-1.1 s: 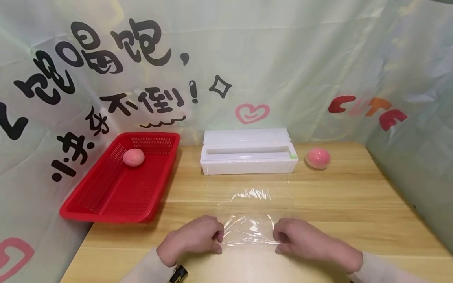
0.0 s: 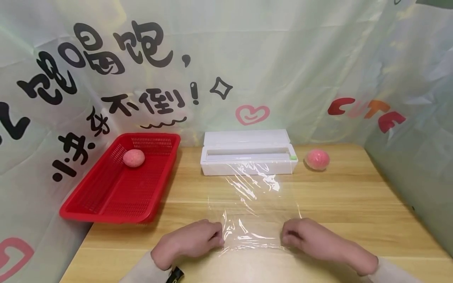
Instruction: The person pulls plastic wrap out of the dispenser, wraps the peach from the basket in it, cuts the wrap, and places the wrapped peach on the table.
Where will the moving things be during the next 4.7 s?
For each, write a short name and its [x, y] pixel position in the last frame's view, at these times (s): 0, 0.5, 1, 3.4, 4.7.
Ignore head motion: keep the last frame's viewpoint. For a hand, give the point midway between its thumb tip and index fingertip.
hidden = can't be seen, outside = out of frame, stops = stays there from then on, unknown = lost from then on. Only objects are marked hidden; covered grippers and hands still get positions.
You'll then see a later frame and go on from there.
pink peach: [134, 158] [134, 158] [134, 158] [138, 159] [251, 219]
left hand: [223, 248] [220, 250] [222, 209] [142, 161] [257, 221]
right hand: [288, 245] [296, 249] [286, 209] [282, 212] [285, 216]

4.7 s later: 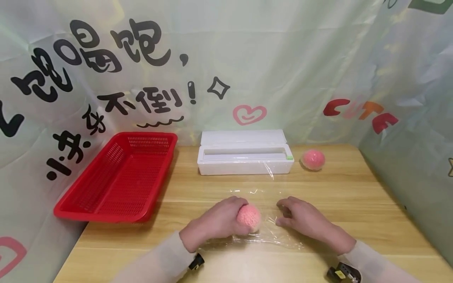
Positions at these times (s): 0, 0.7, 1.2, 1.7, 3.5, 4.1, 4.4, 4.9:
pink peach: [248, 218] [252, 222] [252, 221] [252, 221] [248, 205] [246, 200] [247, 198] [249, 195]
clear plastic wrap sheet: [249, 212] [248, 209] [248, 208] [248, 200] [245, 195] [243, 193] [243, 191] [246, 187]
left hand: [253, 220] [255, 223] [231, 248] [228, 230] [253, 201] [229, 196] [211, 188] [252, 199]
right hand: [281, 215] [279, 237] [278, 247] [278, 236] [265, 205] [254, 202] [254, 199] [253, 196]

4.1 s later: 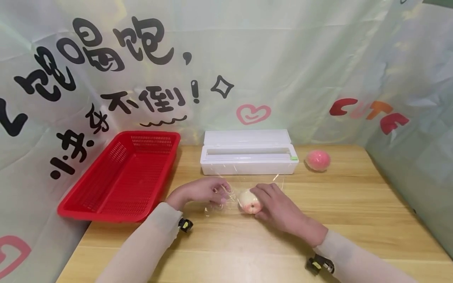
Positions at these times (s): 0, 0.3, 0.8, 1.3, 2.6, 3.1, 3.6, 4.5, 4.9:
pink peach: [250, 201] [250, 199] [252, 196] [249, 187] [248, 181] stops
clear plastic wrap sheet: [246, 194] [248, 193] [247, 189] [247, 183] [252, 179] stops
left hand: [233, 196] [214, 188] [256, 200] [256, 190] [243, 175] [250, 180] stops
right hand: [257, 203] [257, 200] [257, 197] [255, 190] [253, 182] [254, 181] [253, 180] [262, 179] [283, 169]

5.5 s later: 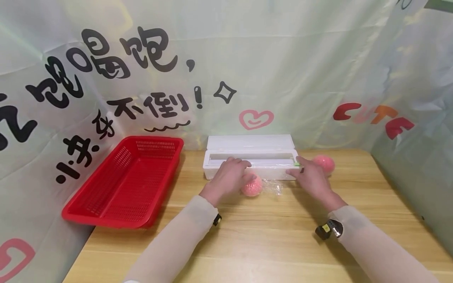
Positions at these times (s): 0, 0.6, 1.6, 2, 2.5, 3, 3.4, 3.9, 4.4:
left hand: [256, 172] [267, 163] [302, 165] [299, 166] [297, 166] [293, 167] [289, 167] [288, 167] [285, 166]

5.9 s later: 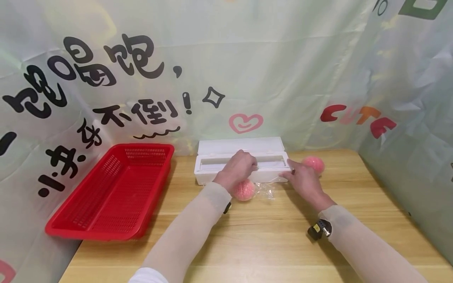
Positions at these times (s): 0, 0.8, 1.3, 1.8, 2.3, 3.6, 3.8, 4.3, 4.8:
pink peach: [244, 189] [244, 189] [244, 189] [244, 189] [244, 189] [244, 189] [241, 189] [241, 190] [239, 208]
clear plastic wrap sheet: [246, 190] [246, 190] [246, 190] [246, 190] [246, 190] [246, 190] [235, 199] [238, 195] [239, 208]
left hand: [260, 170] [250, 169] [244, 169] [230, 170] [218, 170] [221, 174] [239, 188] [249, 191] [248, 206]
right hand: [290, 166] [289, 166] [289, 166] [290, 166] [289, 166] [289, 167] [289, 167] [288, 186] [281, 199]

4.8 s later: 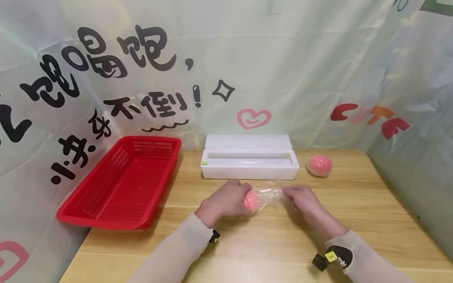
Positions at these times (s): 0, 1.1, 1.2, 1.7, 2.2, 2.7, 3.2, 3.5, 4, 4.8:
pink peach: [248, 202] [248, 198] [249, 200] [247, 198] [250, 196] [247, 203] [245, 193] [233, 184] [229, 184] [235, 191]
clear plastic wrap sheet: [257, 198] [255, 197] [250, 200] [240, 198] [240, 194] [244, 203] [242, 197] [244, 177] [244, 178] [247, 186]
left hand: [255, 202] [255, 195] [257, 197] [231, 196] [219, 183] [255, 181] [257, 193] [244, 184] [238, 183] [247, 193]
right hand: [288, 195] [284, 183] [262, 195] [251, 200] [254, 199] [251, 204] [254, 188] [287, 157] [286, 166] [272, 162]

